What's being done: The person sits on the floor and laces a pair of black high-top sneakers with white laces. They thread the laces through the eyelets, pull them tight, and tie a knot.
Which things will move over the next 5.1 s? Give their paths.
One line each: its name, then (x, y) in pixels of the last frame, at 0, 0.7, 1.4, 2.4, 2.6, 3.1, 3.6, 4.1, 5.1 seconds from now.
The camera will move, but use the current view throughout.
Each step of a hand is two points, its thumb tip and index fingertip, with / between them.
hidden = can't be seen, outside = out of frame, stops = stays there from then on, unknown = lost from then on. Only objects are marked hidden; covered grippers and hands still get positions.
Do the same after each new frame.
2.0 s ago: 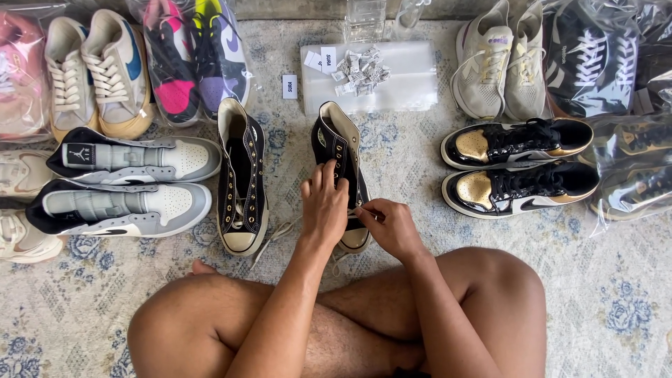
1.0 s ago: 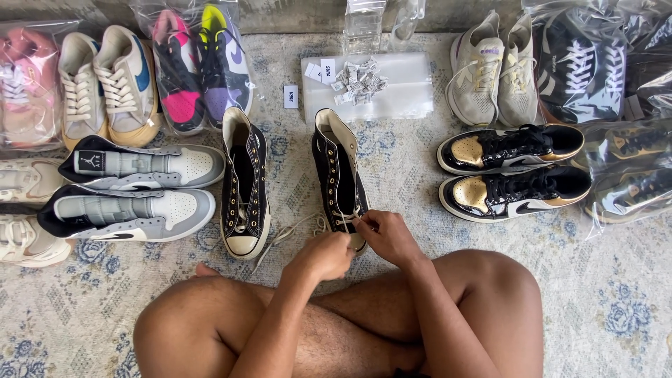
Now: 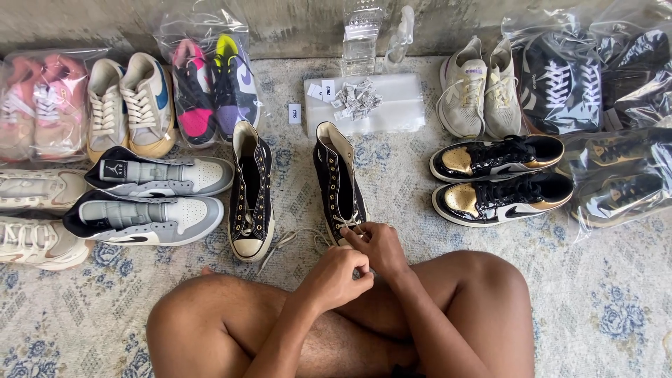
white shoelace: (348, 229) (346, 231) (343, 228) (362, 225) (364, 224) (362, 218) (365, 222) (366, 215) (361, 221)
left hand: (369, 277)/(354, 285) (364, 285)/(360, 292) (334, 231)/(341, 213) (353, 213)/(353, 207) (356, 211)/(355, 205) (354, 208)/(354, 203) (354, 211)/(354, 207) (359, 217)/(358, 204) (370, 216)/(350, 226)
right hand: (341, 233)/(351, 240) (353, 240)/(353, 243) (351, 230)/(349, 233) (373, 229)/(367, 229) (378, 232)/(371, 233) (380, 232)/(368, 236) (379, 245)/(369, 247) (386, 222)/(373, 233) (368, 224)/(356, 233)

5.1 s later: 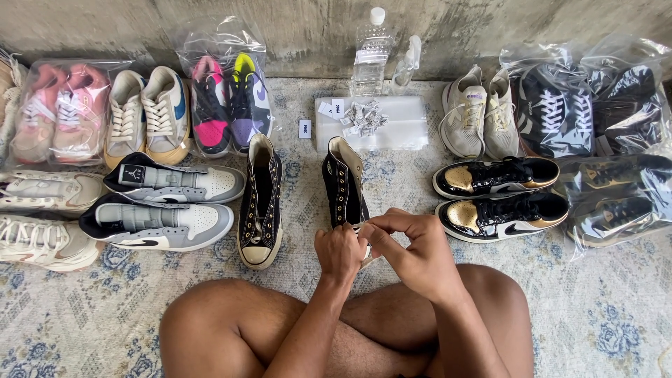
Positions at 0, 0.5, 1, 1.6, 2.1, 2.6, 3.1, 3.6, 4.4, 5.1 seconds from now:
white shoelace: (362, 231) (362, 230) (360, 224) (359, 219) (370, 214) (372, 219) (379, 215) (377, 211) (386, 211) (389, 216)
left hand: (370, 228)/(351, 238) (357, 228)/(352, 238) (358, 234)/(356, 234) (355, 230)/(352, 224) (362, 229)/(362, 224) (369, 225)/(368, 216) (382, 214)/(381, 206) (366, 201)/(367, 198) (371, 206)/(375, 195) (380, 209)/(386, 202)
right hand: (370, 230)/(359, 238) (375, 228)/(362, 233) (377, 210)/(366, 217) (377, 203)/(368, 211) (390, 207)/(382, 215) (386, 221)/(376, 227) (387, 215)/(380, 230) (397, 221)/(389, 248) (394, 232)/(395, 206) (394, 228)/(393, 215)

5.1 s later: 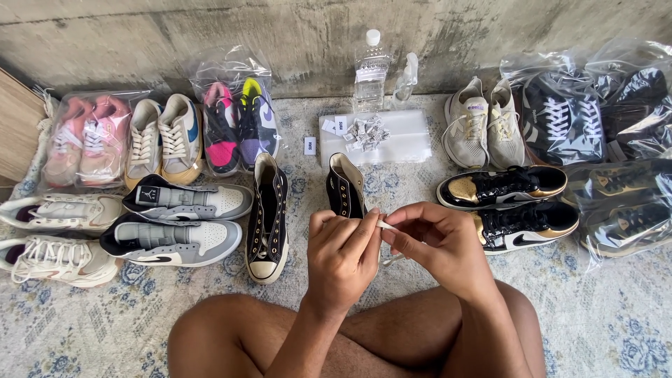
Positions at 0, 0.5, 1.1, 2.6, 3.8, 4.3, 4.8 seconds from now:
white shoelace: (384, 226) (390, 222) (395, 220) (386, 215) (364, 217) (351, 218) (343, 220)
left hand: (376, 219)/(380, 212) (379, 216)/(382, 208) (384, 211)/(385, 208) (376, 214)/(378, 206) (347, 206)/(349, 200) (326, 205)/(329, 198) (316, 206)/(317, 199)
right hand: (390, 237)/(389, 224) (389, 237)/(394, 217) (401, 230)/(405, 224) (396, 226)/(389, 212) (383, 233)/(377, 228) (376, 231)/(372, 234) (366, 237)/(371, 224)

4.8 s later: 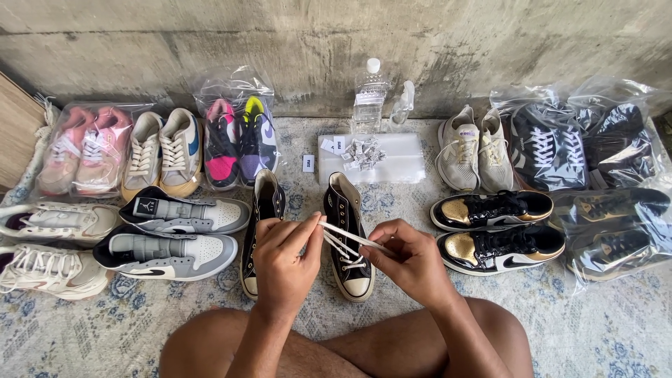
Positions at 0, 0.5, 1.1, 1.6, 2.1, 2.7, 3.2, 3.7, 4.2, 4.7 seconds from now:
white shoelace: (343, 237) (344, 238) (342, 239) (330, 238) (313, 241) (307, 245) (337, 236) (357, 227) (324, 242) (319, 249)
left hand: (318, 223)/(319, 216) (320, 223)/(320, 216) (318, 224)/(319, 217) (285, 222)/(287, 212) (249, 225)/(246, 218) (232, 229)/(229, 226) (294, 222)/(293, 212) (337, 208)/(339, 199) (257, 221)/(255, 218) (256, 234)/(251, 229)
right hand: (365, 254)/(370, 242) (364, 255)/(369, 249) (366, 254)/(363, 252) (378, 254)/(375, 268) (383, 252)/(380, 265) (389, 254)/(385, 265) (408, 248)/(402, 253) (413, 245)/(407, 252) (395, 253)/(390, 262) (390, 260)/(387, 269)

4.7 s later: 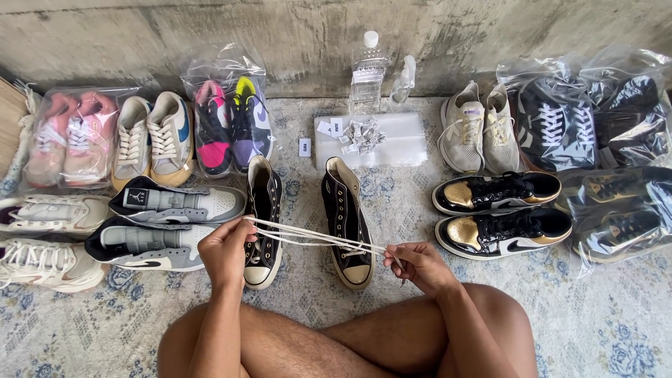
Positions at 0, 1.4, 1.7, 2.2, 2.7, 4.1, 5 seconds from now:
white shoelace: (317, 237) (321, 237) (324, 239) (330, 252) (349, 247) (357, 245) (352, 257)
left hand: (252, 223)/(247, 218) (251, 235)/(266, 230) (257, 238)/(274, 237) (184, 266)/(230, 258) (292, 251)/(306, 256) (354, 235)/(360, 234) (348, 251)/(345, 248)
right hand: (391, 247)/(387, 256) (412, 240)/(400, 238) (406, 242)/(399, 238) (426, 233)/(422, 228) (519, 239)/(521, 230) (379, 253)/(378, 253) (355, 270)/(367, 256)

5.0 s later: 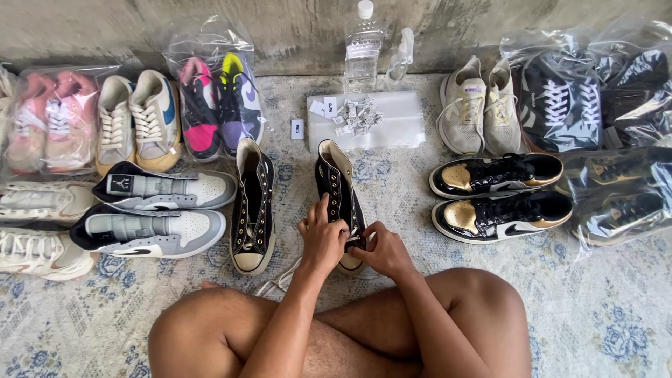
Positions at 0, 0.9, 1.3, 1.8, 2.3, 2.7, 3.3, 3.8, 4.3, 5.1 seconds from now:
white shoelace: (351, 239) (345, 233) (344, 232) (342, 231) (343, 239) (360, 244) (339, 257) (343, 246) (339, 240) (339, 242)
left hand: (347, 234)/(344, 231) (334, 228)/(335, 227) (331, 225)/(332, 226) (331, 222)/(327, 226) (372, 275)/(366, 281) (376, 298)/(372, 303) (302, 278)/(305, 291) (342, 248)/(341, 257) (303, 242)/(304, 255) (345, 260)/(343, 260)
right hand: (354, 253)/(367, 238) (350, 253)/(369, 231) (350, 253)/(369, 229) (349, 250)/(369, 229) (353, 246)/(354, 256) (363, 236)/(362, 246) (370, 236)/(371, 245) (381, 237)/(346, 229) (379, 239)/(376, 246) (341, 251)/(331, 249)

